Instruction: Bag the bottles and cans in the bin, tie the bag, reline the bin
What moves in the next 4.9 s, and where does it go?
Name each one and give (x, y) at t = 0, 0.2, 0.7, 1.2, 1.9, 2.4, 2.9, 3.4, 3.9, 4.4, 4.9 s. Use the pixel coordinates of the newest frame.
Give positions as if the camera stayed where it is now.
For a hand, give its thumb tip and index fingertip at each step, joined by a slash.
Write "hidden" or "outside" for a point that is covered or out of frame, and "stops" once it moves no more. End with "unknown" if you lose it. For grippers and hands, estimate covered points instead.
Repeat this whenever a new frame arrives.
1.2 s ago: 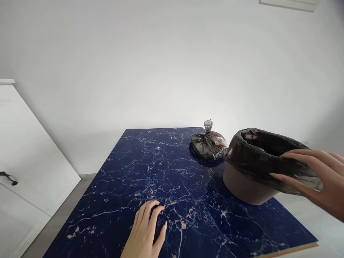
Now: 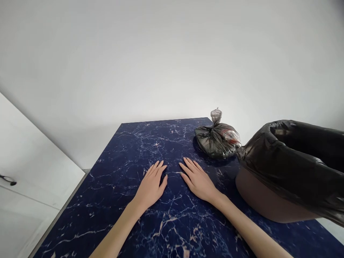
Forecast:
right hand: (181, 174)/(179, 163) (182, 175)/(179, 165) (197, 175)/(195, 183) (198, 175)/(196, 179) (198, 175)/(197, 178) (198, 177)/(196, 181) (199, 175)/(196, 178) (202, 170)/(200, 172) (204, 169)/(201, 173) (204, 167)/(202, 169) (206, 167)/(202, 170)

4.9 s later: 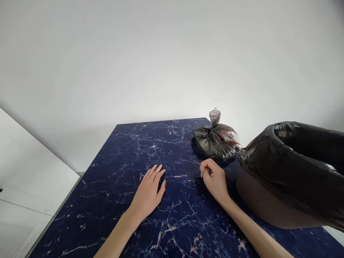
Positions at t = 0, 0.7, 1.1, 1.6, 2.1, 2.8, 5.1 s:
black plastic trash bag: (217, 142) (217, 142) (217, 142) (214, 141) (215, 141) (197, 146) (193, 243)
right hand: (206, 170)/(203, 174) (210, 163)/(205, 157) (206, 159)/(213, 147) (204, 159)/(210, 150) (205, 153)/(213, 146) (191, 162)/(197, 152) (225, 212)/(231, 233)

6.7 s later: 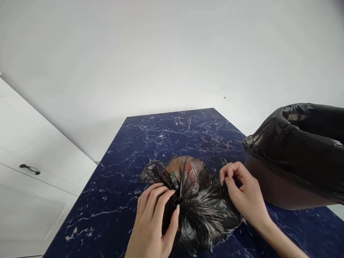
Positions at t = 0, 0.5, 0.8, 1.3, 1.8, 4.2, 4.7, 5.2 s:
black plastic trash bag: (191, 204) (186, 209) (177, 214) (172, 220) (175, 219) (182, 215) (175, 219) (173, 210)
left hand: (175, 207)/(177, 192) (171, 211)/(175, 205) (166, 213)/(170, 213) (155, 215)/(157, 223) (120, 211)/(120, 217) unknown
right hand: (225, 175)/(231, 181) (212, 184)/(220, 198) (196, 191)/(198, 202) (181, 209)/(187, 212) (193, 192)/(201, 199) (239, 189)/(233, 183) (207, 183)/(204, 168) (188, 183)/(180, 164)

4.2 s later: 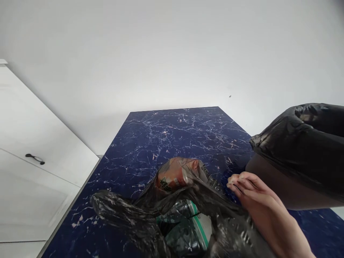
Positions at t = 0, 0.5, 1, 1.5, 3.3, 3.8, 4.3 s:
black plastic trash bag: (185, 208) (179, 211) (177, 203) (175, 201) (171, 200) (163, 203) (167, 204)
right hand: (245, 185)/(238, 179) (211, 179)/(209, 164) (191, 178)/(184, 159) (201, 169)/(197, 151) (199, 169)/(196, 152) (198, 168)/(197, 151) (202, 164)/(203, 152)

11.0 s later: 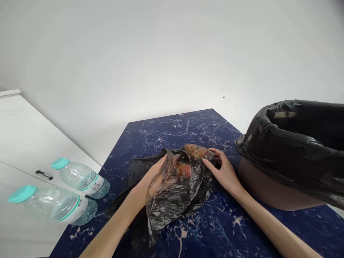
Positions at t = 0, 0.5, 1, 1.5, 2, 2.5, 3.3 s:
black plastic trash bag: (172, 188) (183, 178) (175, 181) (175, 183) (175, 183) (176, 184) (167, 196)
orange soda can: hidden (147, 177) (104, 180) (115, 172) (119, 168) (115, 167) (115, 167)
orange-brown drink can: (198, 152) (198, 152) (198, 152) (198, 152) (198, 152) (198, 152) (184, 178)
right hand: (203, 159)/(208, 150) (213, 153)/(219, 149) (212, 155)/(219, 150) (210, 156)/(217, 152) (209, 157)/(217, 152) (207, 156)/(209, 150) (199, 170)/(191, 163)

